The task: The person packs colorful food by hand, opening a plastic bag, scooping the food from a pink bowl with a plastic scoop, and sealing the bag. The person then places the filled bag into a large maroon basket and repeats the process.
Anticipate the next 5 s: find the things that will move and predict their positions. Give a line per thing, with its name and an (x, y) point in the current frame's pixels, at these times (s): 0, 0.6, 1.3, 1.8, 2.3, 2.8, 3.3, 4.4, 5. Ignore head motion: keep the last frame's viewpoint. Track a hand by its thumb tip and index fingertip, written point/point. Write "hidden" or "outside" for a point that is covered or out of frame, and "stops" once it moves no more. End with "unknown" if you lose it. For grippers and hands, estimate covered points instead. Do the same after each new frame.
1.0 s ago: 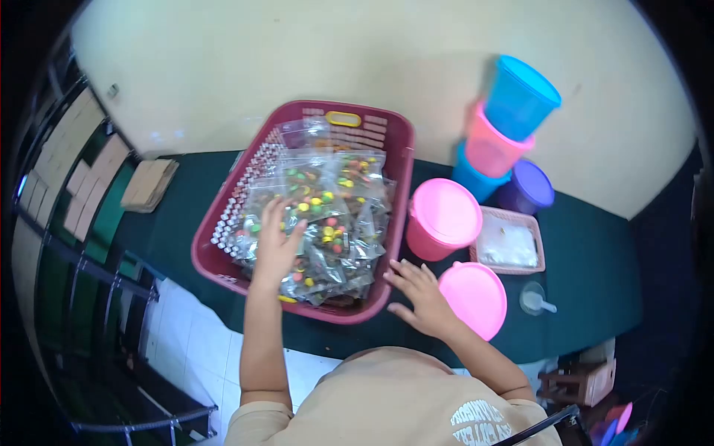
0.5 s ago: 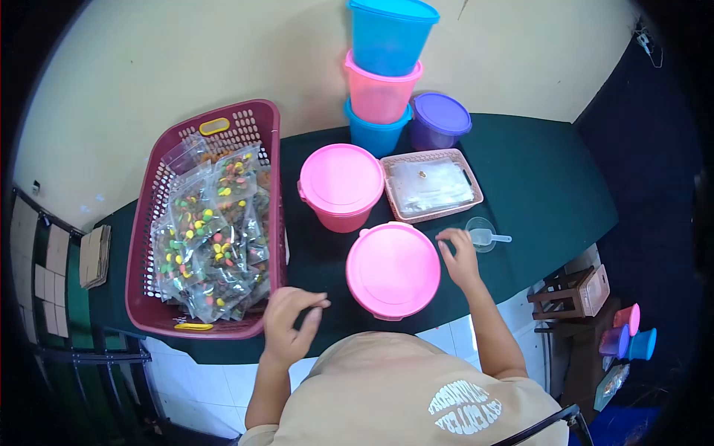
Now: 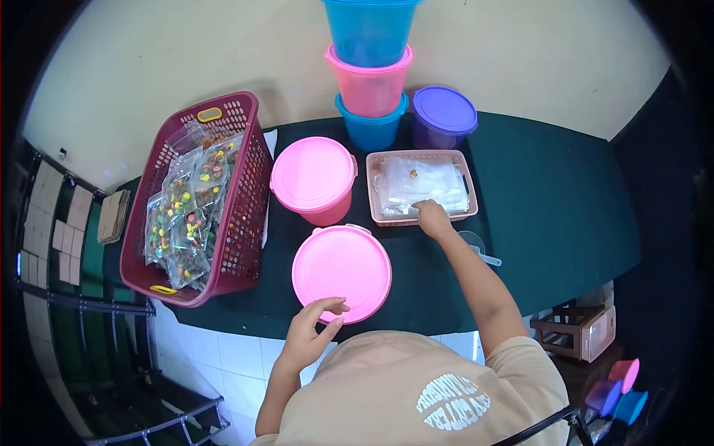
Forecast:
clear plastic bag: hidden hidden hidden hidden (420, 180) (371, 256) (372, 303) (370, 275) (353, 279)
left hand: (340, 321)/(342, 300) (382, 315)/(379, 294) (383, 308)/(380, 286) (382, 306)/(378, 283) (384, 314)/(379, 290) (394, 309)/(360, 265) (352, 302)/(354, 292) (355, 318)/(357, 310) (329, 318)/(327, 308)
right hand: (421, 213)/(415, 207) (428, 192)/(428, 180) (428, 177)/(419, 172) (424, 203)/(423, 190) (427, 196)/(426, 194) (399, 276)/(393, 260) (404, 300)/(403, 289) (358, 326)/(367, 320) (391, 295)/(384, 287)

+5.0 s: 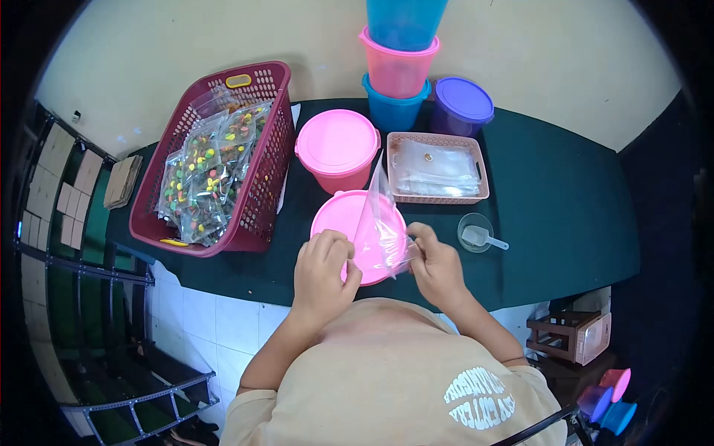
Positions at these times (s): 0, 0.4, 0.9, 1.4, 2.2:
clear plastic bag: (379, 229) (371, 262) (294, 260) (270, 265) (292, 258)
round pink lid: (358, 236) (358, 236) (358, 237) (338, 186) (327, 144)
left hand: (352, 266)/(354, 253) (391, 298)/(385, 243) (328, 277)/(276, 228) (298, 285)/(253, 239) (309, 268)/(291, 228)
right hand: (414, 249)/(408, 241) (390, 252)/(373, 240) (387, 280)/(383, 271) (370, 229)/(371, 222) (484, 227)/(496, 218)

